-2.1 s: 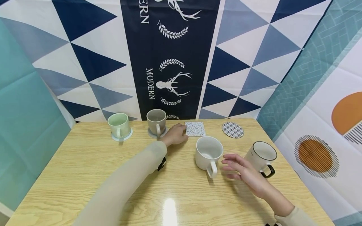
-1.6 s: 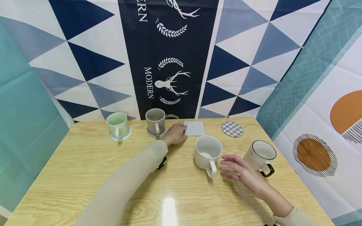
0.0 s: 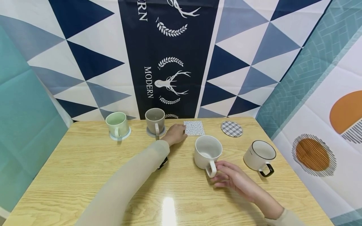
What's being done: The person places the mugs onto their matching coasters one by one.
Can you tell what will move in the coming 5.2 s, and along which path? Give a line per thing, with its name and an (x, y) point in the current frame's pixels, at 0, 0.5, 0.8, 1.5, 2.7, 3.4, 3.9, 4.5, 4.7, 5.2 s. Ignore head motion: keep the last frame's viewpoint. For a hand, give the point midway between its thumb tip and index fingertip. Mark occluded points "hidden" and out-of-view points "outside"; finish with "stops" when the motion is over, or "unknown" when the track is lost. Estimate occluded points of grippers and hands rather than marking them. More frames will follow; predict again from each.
plain white mug: (208, 153) (208, 153) (207, 153) (209, 149) (208, 130) (202, 121) (199, 119) stops
right hand: (220, 166) (214, 169) (215, 171) (219, 166) (218, 143) (212, 132) (209, 129) stops

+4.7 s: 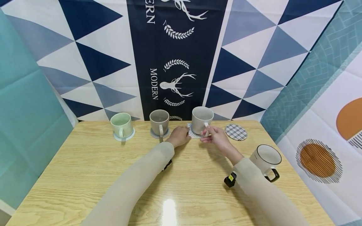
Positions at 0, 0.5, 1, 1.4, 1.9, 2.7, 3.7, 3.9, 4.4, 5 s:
left hand: (196, 134) (196, 134) (196, 134) (196, 135) (196, 135) (197, 134) (213, 142) (218, 144) (227, 145) (230, 142)
right hand: (211, 130) (210, 131) (210, 131) (209, 131) (210, 130) (240, 136) (286, 159) (287, 163) (290, 165) (287, 168)

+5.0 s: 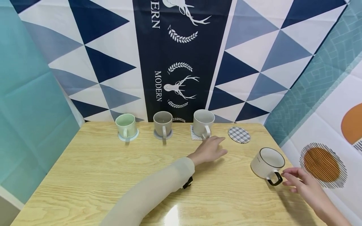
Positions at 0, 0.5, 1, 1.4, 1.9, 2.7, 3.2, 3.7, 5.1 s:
cream mug with black rim and handle: (268, 164) (268, 164) (268, 164) (268, 164) (268, 164) (266, 164) (266, 164) (261, 158) (246, 131)
left hand: (232, 144) (237, 143) (239, 141) (240, 138) (239, 139) (239, 138) (238, 142) (238, 139) (236, 138)
right hand: (290, 171) (286, 173) (285, 171) (285, 173) (283, 174) (276, 177) (277, 180) (276, 174) (257, 141)

